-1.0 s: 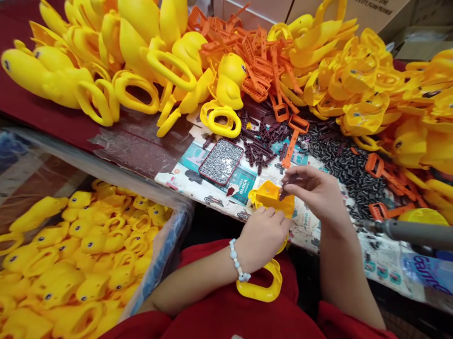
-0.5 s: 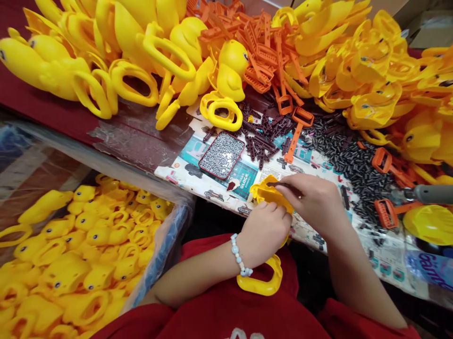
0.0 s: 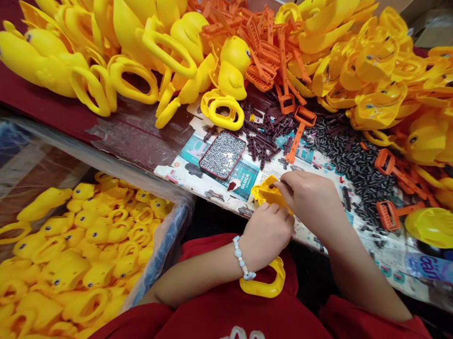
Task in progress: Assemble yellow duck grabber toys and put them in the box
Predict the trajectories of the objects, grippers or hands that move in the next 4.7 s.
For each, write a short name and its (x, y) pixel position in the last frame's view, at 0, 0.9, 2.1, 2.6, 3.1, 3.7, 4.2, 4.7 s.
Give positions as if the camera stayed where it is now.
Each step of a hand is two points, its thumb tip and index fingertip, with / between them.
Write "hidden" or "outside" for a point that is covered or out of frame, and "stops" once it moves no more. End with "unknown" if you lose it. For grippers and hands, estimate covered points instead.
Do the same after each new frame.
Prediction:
yellow duck half-shell with handle: (270, 196) (276, 198) (277, 199) (276, 199) (274, 187) (280, 195) (275, 205) (276, 206)
dark brown plastic pin: (276, 186) (274, 186) (275, 186) (275, 185) (269, 172) (272, 170) (272, 170) hidden
dark brown plastic pin: hidden (260, 161) (292, 188) (289, 187) (283, 174) (286, 172) (283, 169) (287, 172)
orange plastic trigger lever: (298, 135) (298, 135) (298, 135) (298, 135) (298, 145) (288, 208) (293, 202) (302, 222)
left hand: (287, 223)/(285, 225) (287, 222)/(284, 226) (287, 221)/(285, 228) (288, 221)/(287, 227) (288, 210)/(286, 212) (272, 190)/(275, 178) (267, 172)/(277, 166) (267, 175)/(281, 168)
right hand: (283, 179)/(289, 188) (264, 158)/(261, 160) (301, 189)/(295, 192) (295, 191)/(291, 193) (304, 140)/(297, 137) (291, 230)/(286, 208) (293, 222)/(287, 198) (292, 222)/(285, 200)

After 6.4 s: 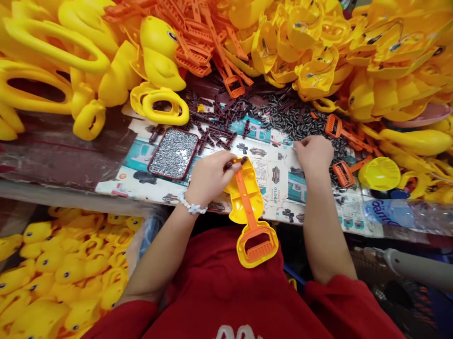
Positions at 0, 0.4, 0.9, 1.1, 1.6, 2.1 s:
yellow duck half-shell with handle: (244, 201) (244, 202) (245, 205) (245, 208) (243, 209) (235, 200)
dark brown plastic pin: (241, 161) (236, 160) (238, 161) (239, 162) (238, 169) (239, 175)
orange plastic trigger lever: (250, 213) (248, 213) (247, 215) (247, 218) (237, 202) hidden
small dark metal spring: hidden (283, 161) (245, 178) (240, 181) (233, 185) hidden
left hand: (238, 163)/(238, 161) (233, 165)/(231, 163) (234, 166)/(231, 166) (233, 170)/(231, 168) (230, 185)/(226, 172) (230, 191)/(232, 181)

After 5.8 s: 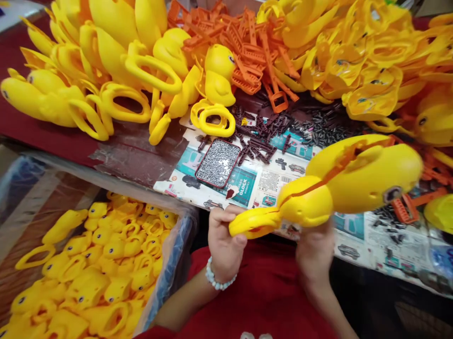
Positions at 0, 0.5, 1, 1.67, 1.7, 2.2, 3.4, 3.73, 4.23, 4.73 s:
yellow duck half-shell with handle: (333, 158) (190, 329) (244, 195) (248, 222) (248, 222) (246, 223) (279, 208) (279, 208) (280, 205) (262, 187)
orange plastic trigger lever: (340, 167) (238, 260) (324, 233) (328, 215) (329, 215) (328, 216) hidden hidden hidden (277, 54)
yellow duck half-shell with screw holes: (347, 188) (193, 228) (278, 222) (275, 224) (275, 223) (273, 225) (281, 234) (279, 230) (281, 224) (245, 156)
right hand: (317, 223)/(318, 208) (274, 233)/(272, 216) (331, 193)/(321, 211) (258, 246)/(275, 201) (258, 246)/(275, 201) (255, 245)/(272, 202) (298, 220)/(291, 204) (297, 214)/(293, 208) (302, 210)/(294, 206) (283, 228)/(284, 221)

